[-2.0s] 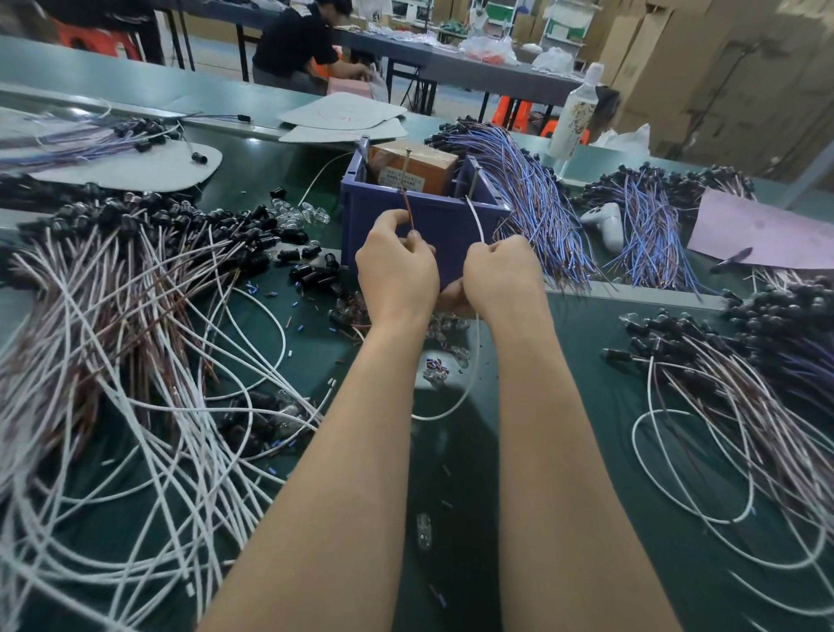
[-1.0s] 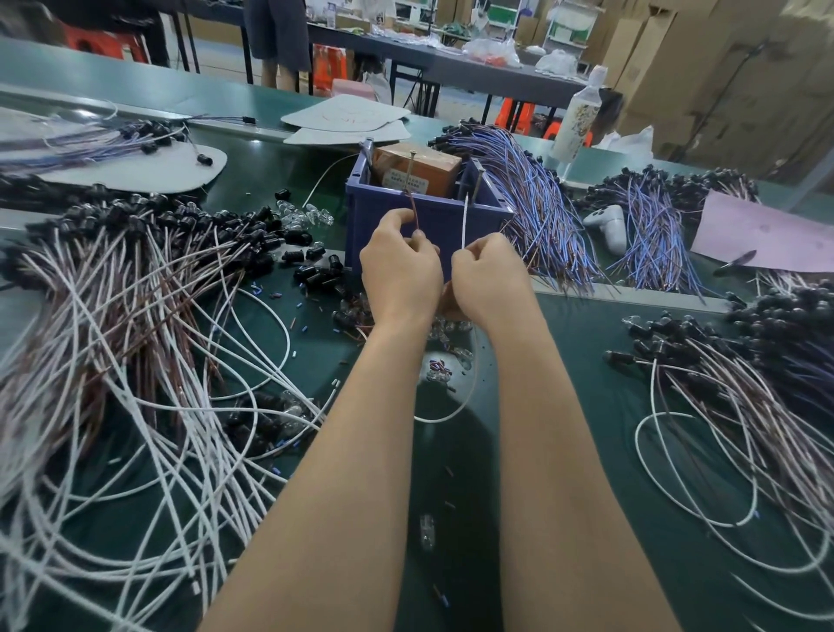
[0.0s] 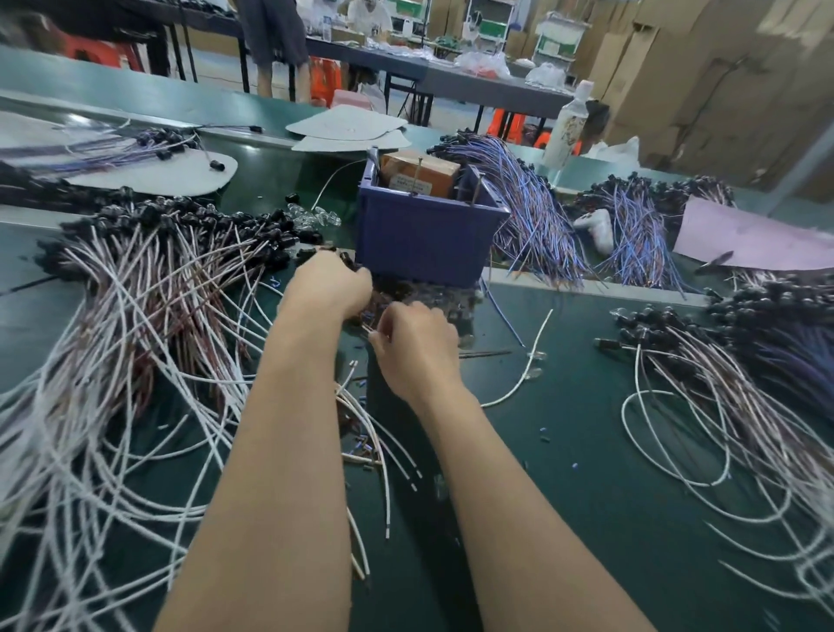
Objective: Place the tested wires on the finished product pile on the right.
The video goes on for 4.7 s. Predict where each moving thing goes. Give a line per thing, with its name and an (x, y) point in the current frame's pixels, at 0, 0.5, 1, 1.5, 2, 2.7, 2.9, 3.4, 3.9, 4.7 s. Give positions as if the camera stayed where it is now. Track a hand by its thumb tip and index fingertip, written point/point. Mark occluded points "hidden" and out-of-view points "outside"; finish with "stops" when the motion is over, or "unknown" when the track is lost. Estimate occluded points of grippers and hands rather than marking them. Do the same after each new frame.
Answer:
white and brown wire pair with black socket: (493, 403) (449, 396) (456, 408) (455, 415) (453, 434) (429, 405) (425, 408) (462, 391) (461, 392) (460, 411)
small clear glass bulb: (440, 487) (440, 487) (440, 487) (440, 487) (440, 487) (453, 403) (456, 380) (450, 265) hidden hidden
left hand: (362, 272)/(345, 295) (423, 269)/(433, 279) (448, 298)/(448, 300) (452, 291)/(451, 304) (443, 297)/(438, 311) (429, 274)/(429, 291) (431, 282)/(432, 291) (442, 290)/(444, 273) (447, 286)/(461, 277) (444, 277)/(450, 275)
right hand: (372, 324)/(388, 321) (452, 269)/(442, 283) (444, 287)/(440, 290) (454, 274)/(452, 287) (517, 248)/(504, 262) (407, 493)/(439, 480) (438, 399)/(433, 406) (455, 260)/(459, 263) (449, 258)/(453, 266) (450, 262)/(441, 268)

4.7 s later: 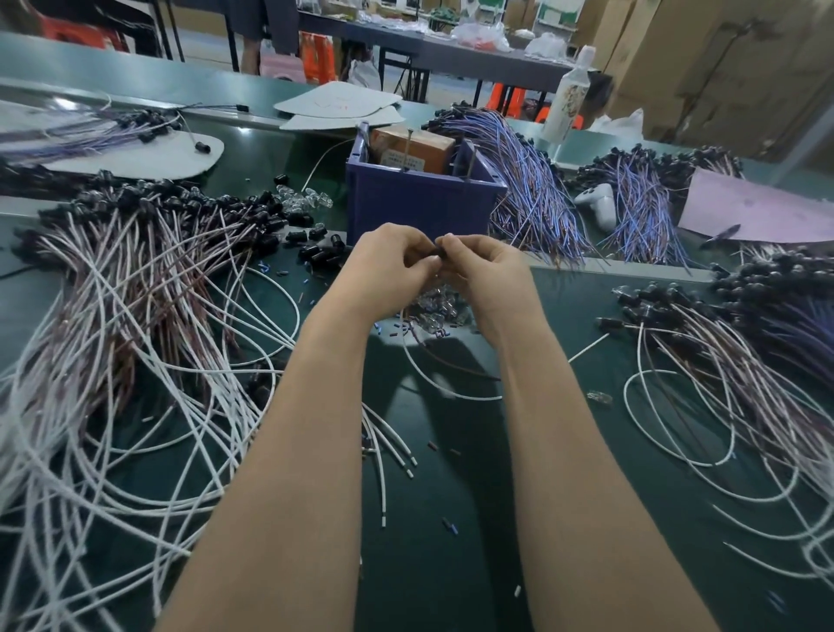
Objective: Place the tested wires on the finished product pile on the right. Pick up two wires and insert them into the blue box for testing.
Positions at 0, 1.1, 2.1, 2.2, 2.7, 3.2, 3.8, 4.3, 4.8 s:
white and brown wire pair with black socket: (456, 395) (448, 400) (457, 397) (457, 400) (451, 391) (436, 358) (438, 371) stops
left hand: (437, 256)/(444, 255) (381, 277)/(371, 282) (474, 381)/(463, 365) (473, 380)/(466, 362) (447, 265)/(453, 280) (384, 197)/(385, 182) (396, 192)/(397, 183) (402, 192)/(401, 183) (404, 196)/(403, 185)
right hand: (444, 241)/(434, 248) (499, 292)/(492, 292) (563, 344)/(560, 343) (556, 346)/(556, 346) (553, 291)/(548, 299) (509, 201)/(498, 187) (498, 212)/(480, 223) (479, 213)/(466, 207) (478, 210)/(466, 208)

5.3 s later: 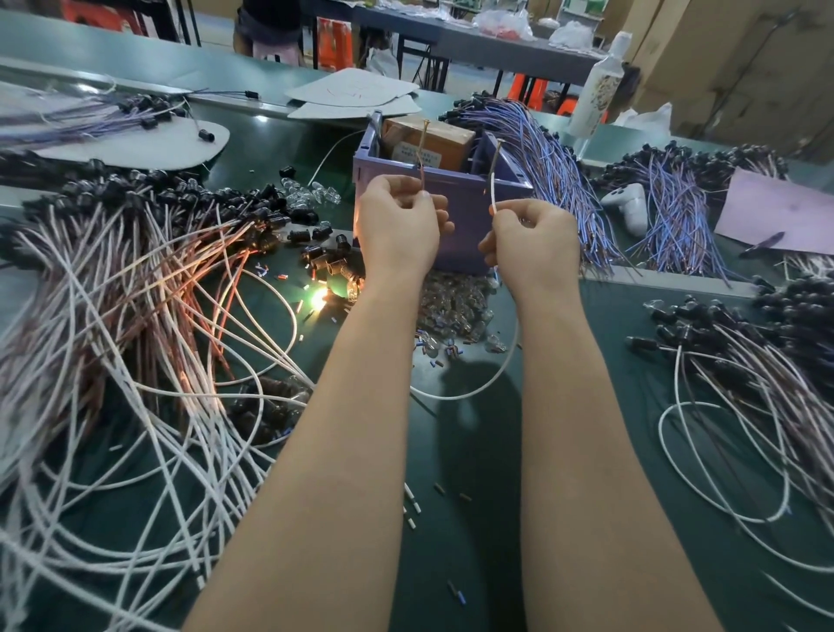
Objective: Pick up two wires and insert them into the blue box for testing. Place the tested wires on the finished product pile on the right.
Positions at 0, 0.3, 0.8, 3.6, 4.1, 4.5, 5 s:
white and brown wire pair with black socket: (446, 397) (455, 382) (502, 374) hidden hidden hidden hidden
white and brown wire pair with black socket: hidden hidden hidden (218, 253) (593, 211) (563, 166) (579, 206)
left hand: (418, 196)/(418, 184) (433, 170)/(445, 213) (380, 249)/(354, 279) (296, 92)/(308, 89) (493, 218)/(487, 248) (463, 200)/(475, 211) (491, 214)/(501, 213)
right hand: (502, 215)/(488, 210) (538, 166)/(537, 149) (396, 260)/(407, 267) unknown

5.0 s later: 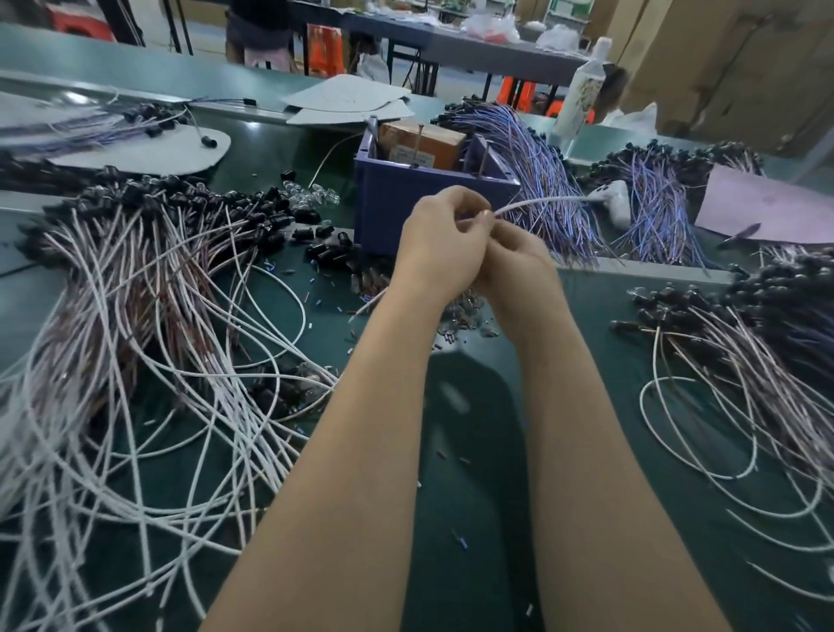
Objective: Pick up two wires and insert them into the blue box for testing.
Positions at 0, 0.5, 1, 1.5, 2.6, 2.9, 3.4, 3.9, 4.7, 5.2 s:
white and brown wire pair with black socket: (560, 199) (587, 79) (579, 86) (565, 151) (607, 166) (615, 165) (539, 330) (483, 333) (460, 309) (459, 321)
left hand: (482, 208)/(491, 207) (458, 213)/(466, 240) (456, 207)/(464, 233) (470, 217)/(475, 240) (507, 206)/(517, 225) (454, 203)/(479, 211) (422, 190)/(445, 210) (457, 208)/(466, 215) (408, 198)/(415, 197) (415, 200)/(422, 198)
right hand: (456, 240)/(449, 230) (506, 196)/(502, 198) (514, 202)/(511, 213) (483, 208)/(475, 220) (499, 195)/(504, 205) (460, 204)/(455, 223) (477, 168)/(466, 185) (466, 209)/(457, 243) (496, 211)/(482, 213) (491, 215)/(471, 217)

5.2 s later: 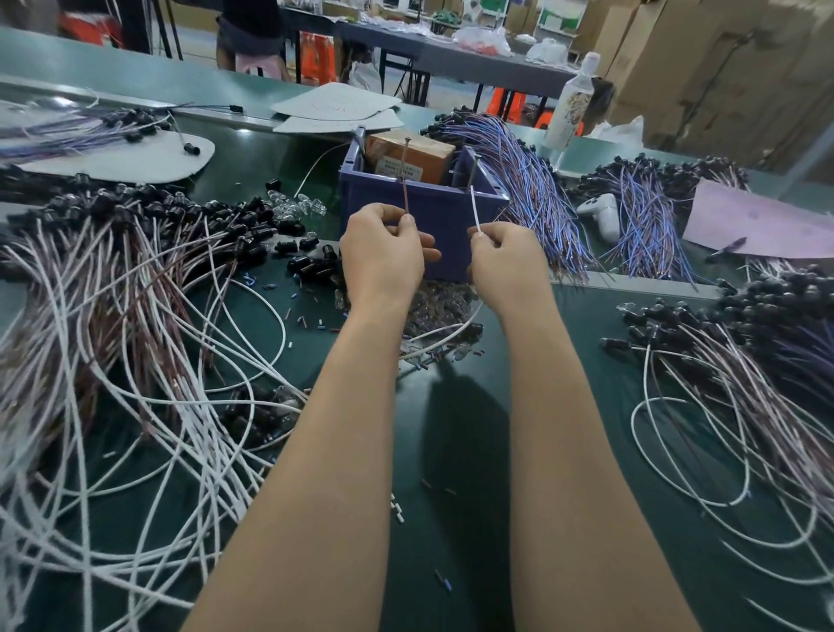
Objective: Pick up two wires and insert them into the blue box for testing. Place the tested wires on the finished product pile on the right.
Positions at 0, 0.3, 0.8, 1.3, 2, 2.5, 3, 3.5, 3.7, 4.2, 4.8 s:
white and brown wire pair with black socket: (447, 339) (453, 340) (456, 351) (455, 343) (452, 344) (455, 341) (453, 346) (450, 348) (450, 348) (457, 351) (462, 379)
left hand: (402, 214)/(408, 212) (400, 217)/(408, 217) (396, 221)/(405, 221) (400, 210)/(411, 210) (406, 211)/(415, 209) (406, 212)/(415, 211) (406, 212)/(415, 210) (408, 211)/(416, 210) (407, 212)/(416, 210) (412, 215)/(423, 217) (424, 257)/(439, 302)
right hand: (479, 230)/(459, 232) (479, 231)/(467, 250) (486, 240)/(463, 252) (482, 239)/(459, 242) (475, 234)/(452, 228) (490, 231)/(478, 243) (481, 237)/(472, 250) (473, 233)/(453, 244) (470, 233)/(446, 238) (484, 239)/(467, 251) (503, 288)/(486, 306)

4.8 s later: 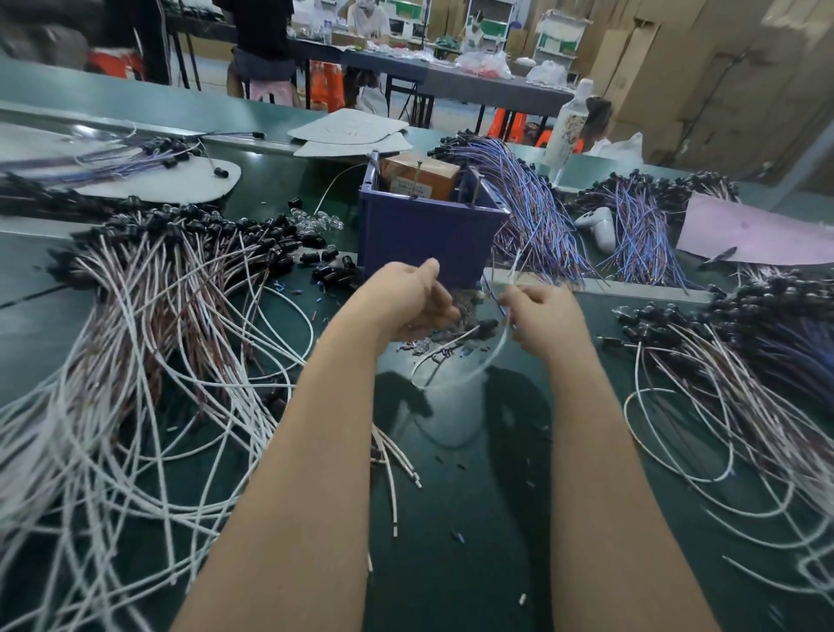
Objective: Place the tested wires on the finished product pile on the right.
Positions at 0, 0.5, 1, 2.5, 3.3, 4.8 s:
white and brown wire pair with black socket: (469, 373) (481, 436) (463, 454) (453, 464) (423, 445) (422, 486)
left hand: (435, 263)/(448, 301) (467, 337)/(460, 325) (468, 324)/(461, 323) (477, 297)/(472, 308) (448, 294)/(459, 280) (463, 290)/(467, 282)
right hand: (504, 291)/(490, 307) (498, 310)/(488, 328) (487, 286)/(477, 288) (484, 275)/(476, 286) (474, 326)/(472, 323) (476, 277)/(470, 280)

